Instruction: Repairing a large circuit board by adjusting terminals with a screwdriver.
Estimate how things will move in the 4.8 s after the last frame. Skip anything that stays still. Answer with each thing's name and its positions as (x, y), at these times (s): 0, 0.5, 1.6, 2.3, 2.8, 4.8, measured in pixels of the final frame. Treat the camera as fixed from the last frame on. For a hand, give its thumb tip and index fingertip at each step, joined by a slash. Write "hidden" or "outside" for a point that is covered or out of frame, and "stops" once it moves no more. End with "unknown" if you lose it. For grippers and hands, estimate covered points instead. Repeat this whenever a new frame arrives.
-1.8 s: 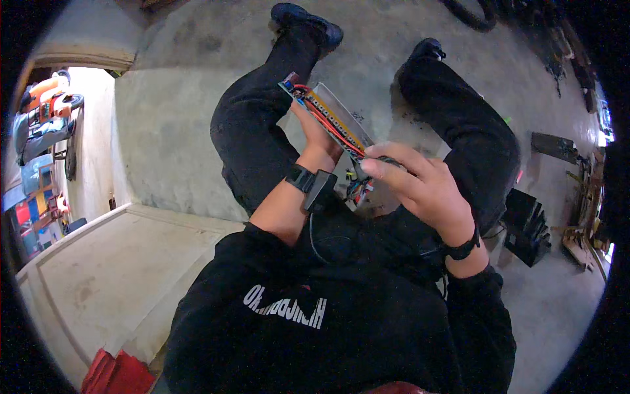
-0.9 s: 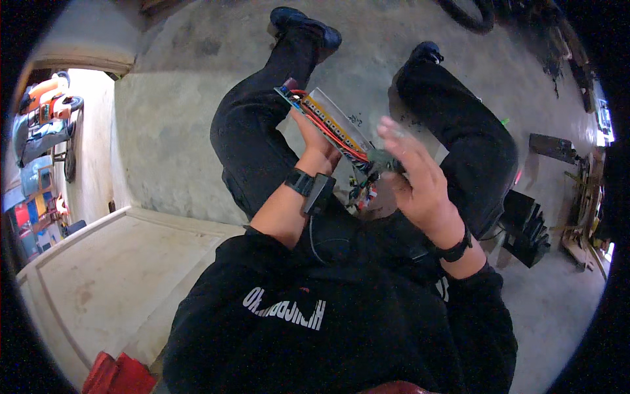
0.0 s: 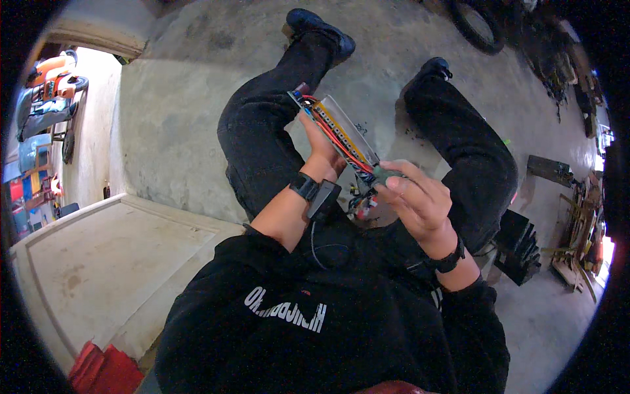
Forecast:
green-handled screwdriver: (384, 175) (394, 166) (381, 176) (433, 171) hidden (412, 168)
left hand: (298, 108)/(338, 104) (304, 103)/(339, 104) (300, 103)/(338, 101) (304, 101)/(340, 102) (333, 116)/(344, 113) (314, 96)/(345, 106)
right hand: (387, 194)/(383, 181) (393, 177)/(403, 154) (376, 192)/(385, 177) (431, 176)/(458, 160) (400, 96)/(403, 98) (392, 145)/(390, 140)

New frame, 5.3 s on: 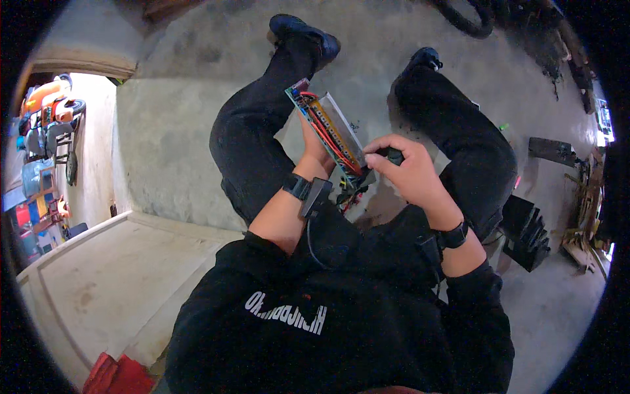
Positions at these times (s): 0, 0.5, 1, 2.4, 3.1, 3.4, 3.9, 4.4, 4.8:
green-handled screwdriver: (393, 158) hidden hidden (416, 175) (421, 180) (419, 178) (422, 180) (423, 180) (437, 146)
left hand: (297, 104)/(332, 106) (287, 105)/(331, 105) (285, 108)/(330, 105) (291, 102)/(331, 104) (291, 106)/(331, 104) stops
right hand: (371, 160)/(370, 150) (368, 168)/(365, 163) (366, 165)/(366, 161) (364, 161)/(360, 158) (365, 165)/(362, 158) (362, 167)/(359, 160) (364, 166)/(361, 159) (365, 166)/(362, 159) (407, 137)/(424, 124)

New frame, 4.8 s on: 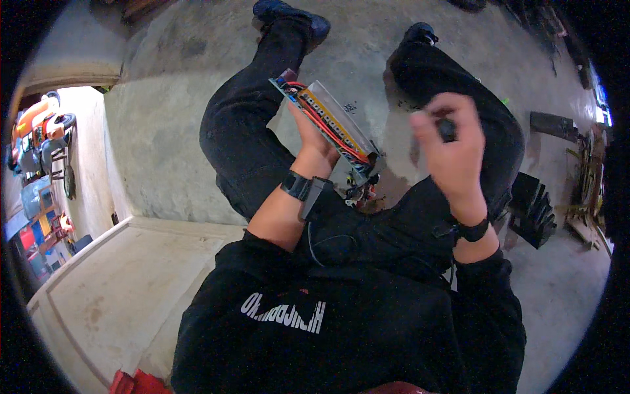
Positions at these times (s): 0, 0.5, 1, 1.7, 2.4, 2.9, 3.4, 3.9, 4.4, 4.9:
green-handled screwdriver: (444, 131) (417, 136) (397, 141) (393, 141) (398, 144) (396, 148) (395, 153) (393, 163) (390, 174) (377, 184)
right hand: (411, 122)/(429, 107) (412, 148)/(441, 108) (391, 154)/(396, 126) (390, 149)/(399, 127) (386, 174)/(383, 140) (382, 173)/(373, 147) (385, 175)/(379, 152) (375, 173)/(361, 155) (386, 200)/(375, 181) (393, 210)/(372, 217)

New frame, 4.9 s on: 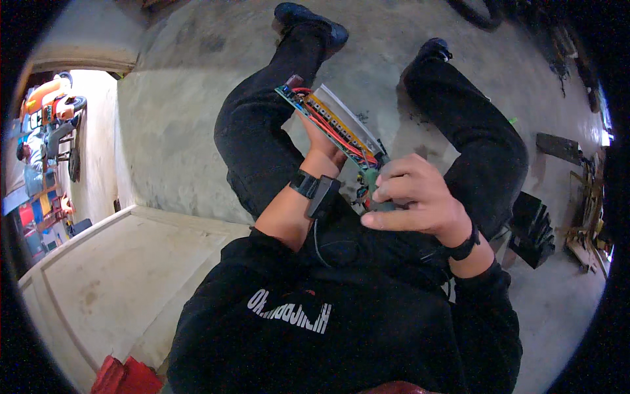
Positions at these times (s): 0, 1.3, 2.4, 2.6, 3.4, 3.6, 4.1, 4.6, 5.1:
green-handled screwdriver: (374, 187) (378, 161) (391, 147) (394, 168) (390, 163) (372, 162) (377, 160) (379, 159) (372, 154)
right hand: (388, 214)/(368, 217) (391, 185)/(378, 162) (390, 162)/(393, 117) (389, 179)/(375, 148) (380, 183)/(369, 159) (372, 183)/(359, 163) (382, 180)/(368, 163) (378, 177)/(359, 162) (372, 184)/(362, 167)

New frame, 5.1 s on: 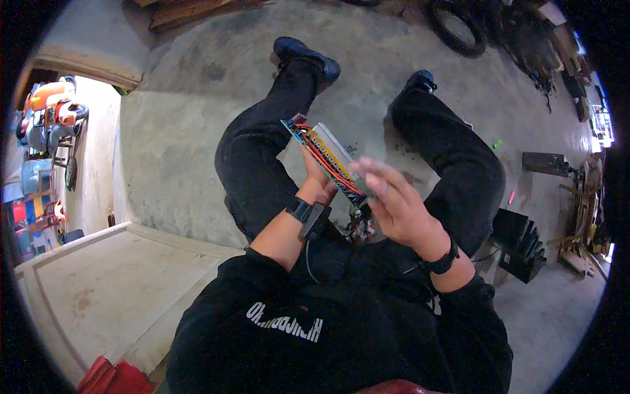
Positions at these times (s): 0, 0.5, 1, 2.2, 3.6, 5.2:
green-handled screwdriver: (361, 179) (366, 190) (366, 186) (371, 177) (362, 188) (425, 151)
left hand: (296, 137)/(331, 130) (295, 136)/(330, 129) (295, 135)/(332, 132) (301, 135)/(331, 137) (301, 135)/(332, 134) (311, 138)/(334, 139)
right hand: (361, 206)/(352, 190) (364, 206)/(346, 189) (371, 193)/(358, 174) (361, 198)/(348, 182) (363, 208)/(349, 195) (431, 146)/(439, 129)

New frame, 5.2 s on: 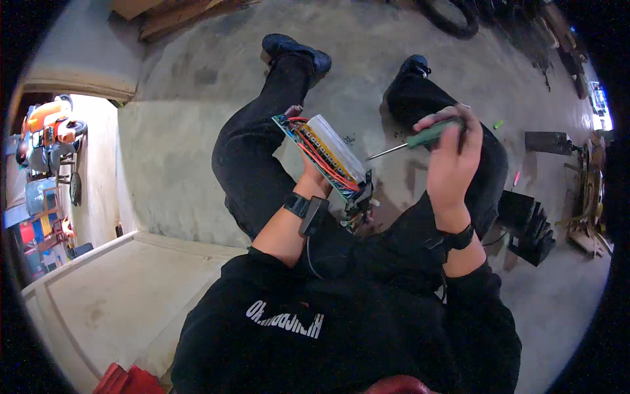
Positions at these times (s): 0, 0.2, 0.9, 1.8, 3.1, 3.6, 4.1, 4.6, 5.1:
circuit board with heatsink and wires: (323, 156) (322, 155) (318, 160) (316, 151) (258, 142) (315, 79) (295, 86) stops
green-handled screwdriver: (421, 138) (423, 139) (366, 152) (372, 107) (439, 146) (466, 139) (417, 74) (399, 103) (386, 113)
small screw: hidden hidden hidden hidden hidden hidden (368, 83) (354, 98) hidden
left hand: (308, 133)/(331, 133) (309, 133)/(331, 133) (297, 143)/(320, 144) (301, 134)/(320, 132) (256, 136)/(276, 117) (289, 44)/(327, 46) (332, 82)/(342, 76) (293, 55)/(325, 59) (261, 57)/(312, 53)
right hand: (427, 133)/(434, 114) (440, 109)/(437, 101) (359, 155)/(367, 151) (366, 106)/(370, 103) (455, 86)/(444, 90) (471, 82)/(456, 83) (380, 83)/(373, 72) (373, 104)/(367, 85) (372, 106)/(362, 90)

